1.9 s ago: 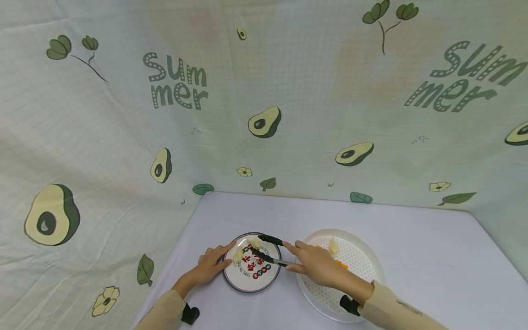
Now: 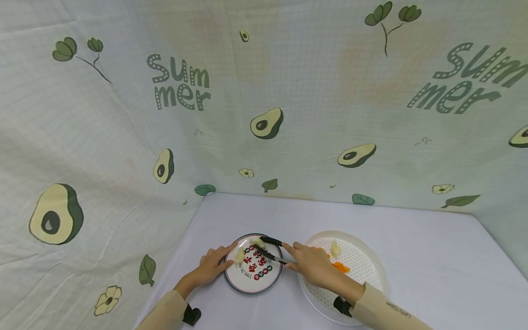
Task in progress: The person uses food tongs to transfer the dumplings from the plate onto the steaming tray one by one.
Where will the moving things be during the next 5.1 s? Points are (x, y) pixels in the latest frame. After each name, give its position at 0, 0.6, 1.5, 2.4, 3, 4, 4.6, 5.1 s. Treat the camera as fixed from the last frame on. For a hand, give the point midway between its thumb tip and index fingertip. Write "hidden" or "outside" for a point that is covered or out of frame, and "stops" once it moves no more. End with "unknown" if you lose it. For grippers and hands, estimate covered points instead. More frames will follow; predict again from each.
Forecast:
metal food tongs with black tips: (281, 253) (290, 255) (316, 266) (347, 282) (353, 294) (353, 296) (331, 277) (297, 273)
white dumpling: (257, 242) (265, 243) (285, 250) (316, 265) (321, 278) (322, 286) stops
right hand: (286, 260) (296, 263) (325, 278) (359, 296) (365, 309) (365, 310) (342, 292) (306, 284)

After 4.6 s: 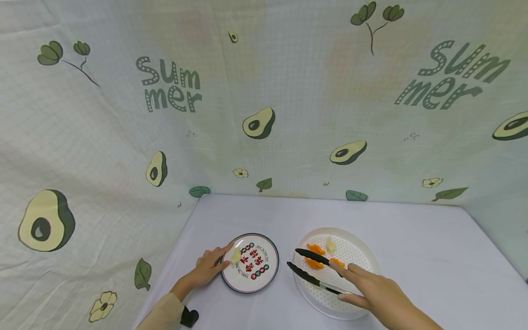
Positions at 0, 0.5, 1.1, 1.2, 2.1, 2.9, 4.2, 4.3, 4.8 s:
metal food tongs with black tips: (325, 273) (292, 271) (269, 269) (267, 269) (258, 269) (263, 269) (259, 266) stops
right hand: (337, 287) (301, 280) (274, 278) (271, 278) (262, 277) stops

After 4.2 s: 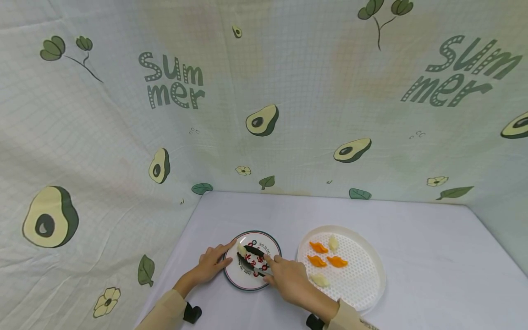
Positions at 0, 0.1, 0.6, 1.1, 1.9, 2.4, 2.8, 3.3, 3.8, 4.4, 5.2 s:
metal food tongs with black tips: (262, 264) (262, 264) (263, 264) (274, 266) (324, 277) (355, 282) (367, 288) (373, 296) (372, 297) (367, 283) (294, 282)
white dumpling: (241, 249) (241, 249) (241, 249) (249, 251) (294, 255) (325, 257) (335, 263) (341, 272) (341, 276) stops
right hand: (264, 272) (264, 272) (266, 272) (279, 275) (333, 291) (366, 296) (380, 304) (387, 315) (385, 315) (379, 299) (303, 294)

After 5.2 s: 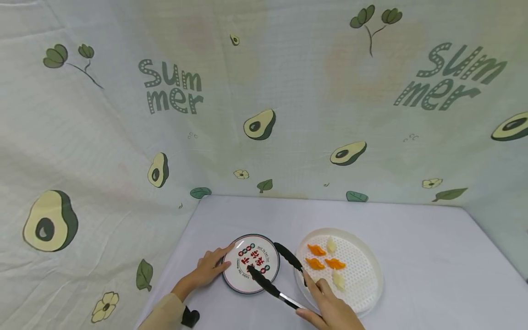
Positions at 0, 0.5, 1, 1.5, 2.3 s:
metal food tongs with black tips: (292, 283) (266, 279) (266, 275) stops
right hand: (300, 295) (272, 290) (271, 284) stops

